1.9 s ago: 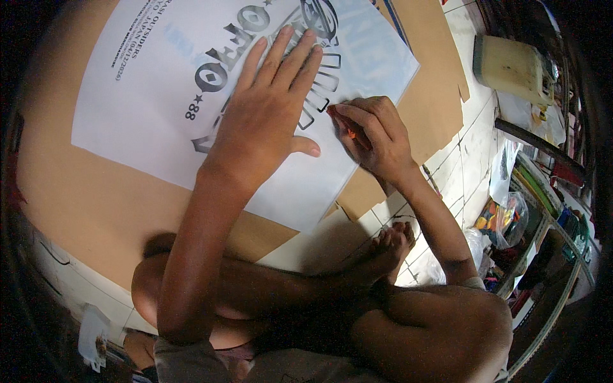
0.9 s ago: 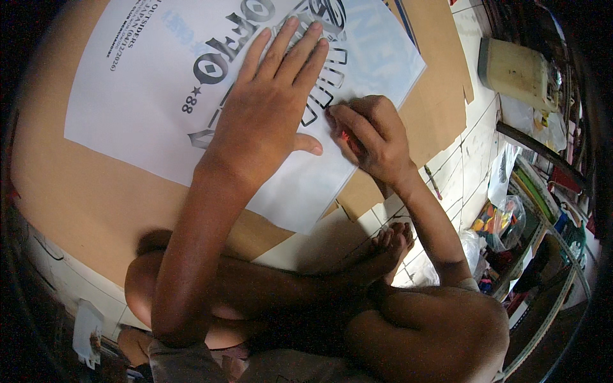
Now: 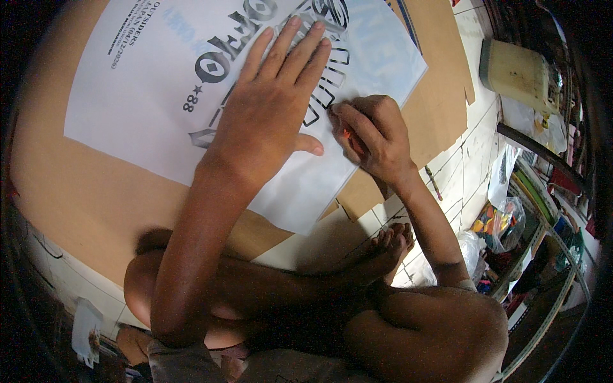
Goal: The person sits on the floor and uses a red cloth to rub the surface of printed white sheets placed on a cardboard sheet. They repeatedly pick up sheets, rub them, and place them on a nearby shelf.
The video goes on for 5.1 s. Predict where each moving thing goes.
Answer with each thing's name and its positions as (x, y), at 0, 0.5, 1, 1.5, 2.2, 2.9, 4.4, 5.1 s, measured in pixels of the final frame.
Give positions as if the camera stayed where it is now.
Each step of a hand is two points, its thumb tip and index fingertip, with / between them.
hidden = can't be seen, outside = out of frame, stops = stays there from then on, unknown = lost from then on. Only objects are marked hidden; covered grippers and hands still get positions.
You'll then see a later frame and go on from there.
red cloth: (351, 138) (351, 142) (352, 144) (400, 134) (363, 46) (451, 83) (451, 130) (451, 130)
bunch of printed white sheets: (239, 81) (239, 81) (239, 81) (243, 96) (250, 88) (250, 88) (270, 80) hidden
right hand: (338, 129)/(335, 108) (337, 130)/(335, 108) (341, 131)/(337, 114) (427, 122)/(422, 109) (367, 67)/(361, 42) (462, 84)/(458, 73) (358, 82)/(338, 63) unknown

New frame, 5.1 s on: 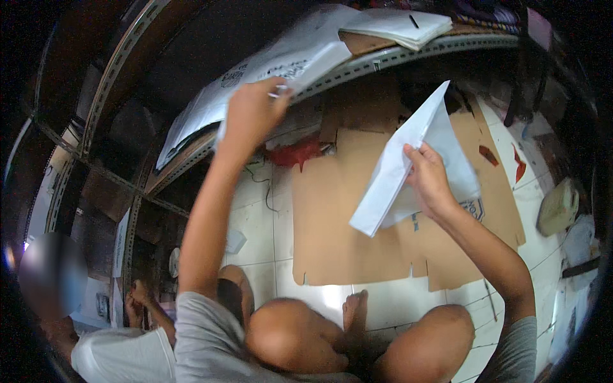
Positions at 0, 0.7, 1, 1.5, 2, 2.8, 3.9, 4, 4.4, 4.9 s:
bunch of printed white sheets: (412, 163) (482, 122) (440, 199) (415, 176) (394, 167) (422, 191) (424, 173) (423, 180) (422, 181) (407, 154)
white sheet with black logo: (278, 72) (345, 154) hidden hidden hidden hidden hidden hidden hidden hidden
white sheet with black logo: hidden (227, 73) (227, 73) (232, 68) (241, 67) hidden hidden hidden hidden hidden
white sheet with black logo: hidden (282, 58) (282, 58) (282, 58) (282, 58) (267, 70) (389, 104) hidden hidden hidden
white sheet with black logo: hidden (289, 20) (289, 20) (289, 20) (289, 20) (289, 20) (289, 20) (289, 20) (297, 43) (243, 45)
left hand: (291, 92)/(284, 82) (375, 96)/(408, 82) (211, 123)/(221, 108) (234, 112)/(236, 102) (281, 107)/(288, 100) (227, 113)/(239, 103) (343, 92)/(366, 77) (284, 57)/(302, 41) (266, 87)/(271, 81) (343, 65)/(346, 62)
right hand: (406, 146)/(398, 143) (467, 133)/(461, 130) (465, 178)/(472, 159) (435, 145)/(430, 138) (395, 144)/(400, 135) (440, 165)/(441, 164) (440, 160)/(437, 162) (444, 160)/(441, 163) (446, 161)/(445, 165) (422, 128)/(421, 131)

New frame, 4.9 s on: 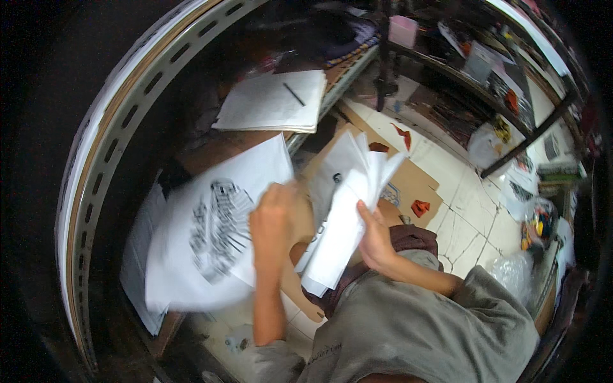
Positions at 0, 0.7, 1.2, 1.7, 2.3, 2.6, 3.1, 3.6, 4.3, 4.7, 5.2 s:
bunch of printed white sheets: (343, 206) (361, 193) (459, 126) (553, 122) (552, 86) (562, 93) (522, 68) (493, 57) (517, 68) (519, 90) (530, 50)
blank white sheet: hidden (534, 38) (534, 38) (534, 38) (534, 38) (534, 38) (512, 58) hidden hidden hidden (494, 45)
left hand: (293, 193)/(291, 186) (312, 188)/(306, 169) (511, 194)/(494, 179) (595, 199)/(584, 159) (581, 128)/(564, 113) (576, 123)/(558, 114) (542, 53)/(509, 35) (506, 42)/(464, 14) (532, 74)/(512, 55) (552, 100)/(532, 82) unknown
right hand: (360, 203)/(353, 197) (355, 162)/(351, 164) (472, 172)/(451, 188) (573, 159)/(556, 173) unknown

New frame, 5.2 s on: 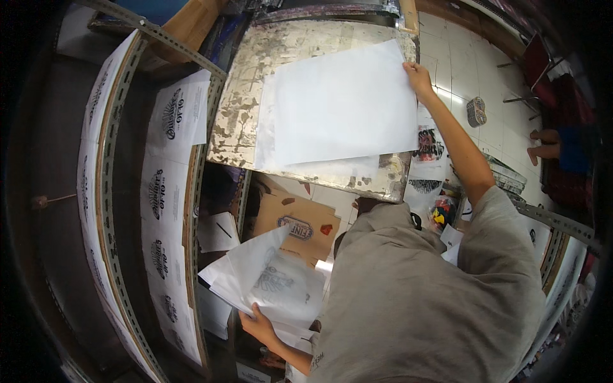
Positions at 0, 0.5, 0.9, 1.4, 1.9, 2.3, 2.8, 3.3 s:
bunch of printed white sheets: (265, 284) (261, 274) (278, 232) (281, 231) (263, 134) (314, 124) stops
blank white sheet: (343, 105) (333, 118) stops
left hand: (255, 305)/(246, 305) (251, 297)/(242, 296) (296, 260)/(285, 257) (299, 257)/(284, 253) (271, 289)/(267, 285) (313, 254)/(307, 247) (317, 250)/(311, 242) (324, 250)/(317, 240)
right hand: (402, 63)/(402, 65) (333, 135)/(333, 134) (268, 265)/(277, 252) (271, 224)/(275, 216) (327, 80)/(319, 78) (359, 116)/(364, 110) (363, 115)/(383, 107) (368, 120)/(378, 119)

